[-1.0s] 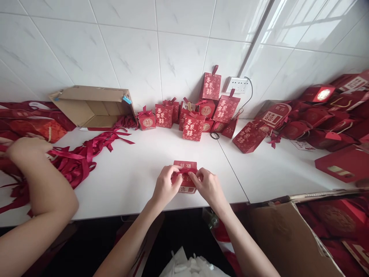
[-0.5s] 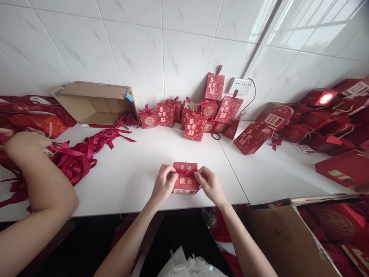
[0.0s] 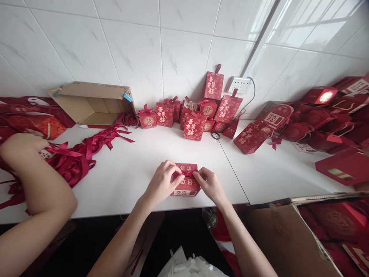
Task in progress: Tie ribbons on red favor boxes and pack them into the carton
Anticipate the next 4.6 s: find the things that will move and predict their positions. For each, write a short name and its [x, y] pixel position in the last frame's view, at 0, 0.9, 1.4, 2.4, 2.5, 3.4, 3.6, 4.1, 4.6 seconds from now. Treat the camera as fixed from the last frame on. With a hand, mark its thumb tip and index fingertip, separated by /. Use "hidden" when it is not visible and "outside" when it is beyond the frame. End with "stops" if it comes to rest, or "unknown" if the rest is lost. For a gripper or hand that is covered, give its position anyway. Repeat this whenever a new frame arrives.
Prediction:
red favor box with ribbon bow: [185, 179] [184, 180] [185, 181] [185, 182] [186, 181] [179, 176] stops
left hand: [180, 174]/[180, 175] [178, 173]/[176, 177] [176, 174]/[176, 174] [175, 175]/[170, 184] [174, 175]/[169, 184] [170, 168]/[170, 166] [171, 172]/[174, 168] [179, 168]/[180, 170] [179, 170]/[183, 170]
right hand: [193, 171]/[199, 180] [194, 172]/[196, 179] [195, 172]/[199, 181] [197, 176]/[202, 183] [198, 176]/[203, 183] [182, 190]/[188, 198] [176, 189]/[181, 200] [180, 193]/[177, 206] [195, 168]/[196, 178]

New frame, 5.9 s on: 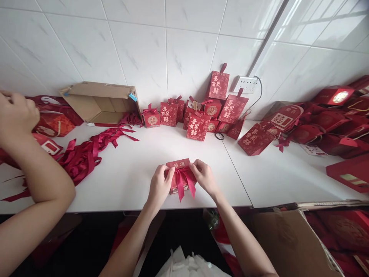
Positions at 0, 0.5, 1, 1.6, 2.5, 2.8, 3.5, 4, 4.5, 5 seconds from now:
red favor box with ribbon bow: [180, 176] [181, 177] [182, 177] [192, 168] [312, 219] [355, 258] outside outside outside outside
left hand: [173, 167]/[170, 175] [172, 169]/[169, 180] [170, 167]/[167, 179] [187, 177]/[186, 185] [240, 161]/[237, 171] [304, 209]/[293, 213] [313, 220]/[309, 225] [304, 220]/[306, 223] stops
right hand: [189, 163]/[195, 172] [193, 164]/[196, 174] [196, 163]/[198, 173] [192, 184]/[207, 154] outside/[347, 219] outside outside outside unknown

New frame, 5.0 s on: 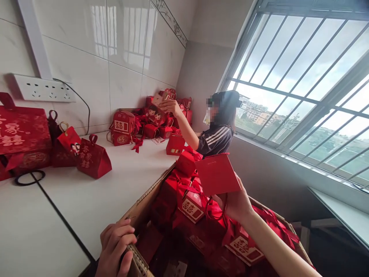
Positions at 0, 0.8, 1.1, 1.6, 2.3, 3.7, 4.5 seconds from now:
red favor box with ribbon bow: [218, 175] [180, 175] [182, 182] stops
red floral triangular favor box with loop: [94, 159] [94, 159] [94, 159] [90, 167] hidden hidden hidden
left hand: [128, 247]/[135, 245] [127, 251]/[136, 248] [111, 271]/[121, 249] outside unknown
right hand: [227, 174]/[218, 172] [178, 182]/[187, 169] [177, 183]/[189, 161] [86, 160]/[93, 155] unknown

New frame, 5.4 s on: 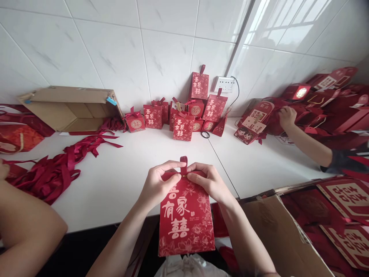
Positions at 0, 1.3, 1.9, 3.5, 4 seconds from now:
red floral triangular favor box with loop: [185, 215] [226, 187] outside hidden hidden
left hand: [180, 175]/[185, 167] [216, 175]/[214, 169] outside [217, 184]/[221, 176] [190, 181]/[194, 178]
right hand: [187, 174]/[186, 177] [240, 179]/[225, 180] outside [298, 213]/[307, 218] [188, 119]/[182, 116]

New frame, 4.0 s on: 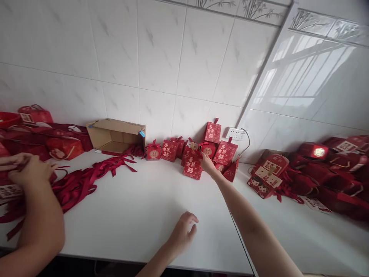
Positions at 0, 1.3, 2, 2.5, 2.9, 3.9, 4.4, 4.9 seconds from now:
red floral triangular favor box with loop: [193, 165] [175, 214] [174, 213] [174, 214] [175, 214] [175, 212] [188, 237] [184, 248]
left hand: [194, 226]/[199, 224] [181, 193]/[182, 196] [177, 195]/[182, 195] [176, 198]/[184, 191] [176, 198]/[184, 192] [177, 196]/[184, 188] [179, 203]/[180, 179] [189, 194]/[195, 192]
right hand: [201, 157]/[196, 154] [186, 201]/[182, 200] [183, 200]/[179, 196] [183, 200]/[179, 197] [183, 201]/[179, 199] [183, 200]/[181, 196] [209, 196]/[209, 191] [204, 208]/[197, 202]

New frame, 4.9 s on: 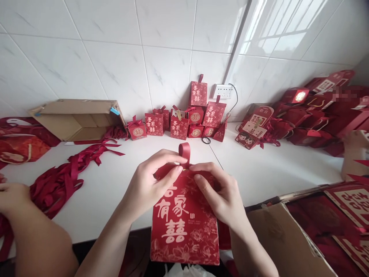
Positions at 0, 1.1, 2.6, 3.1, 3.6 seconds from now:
red floral triangular favor box with loop: [184, 215] [186, 216] [215, 172] [243, 197] outside
left hand: [180, 168]/[186, 164] [178, 172]/[187, 156] [203, 199]/[186, 164] [241, 204]/[218, 163] [323, 274]/[350, 267]
right hand: [198, 177]/[190, 173] [198, 179]/[200, 162] [233, 167]/[229, 166] unknown

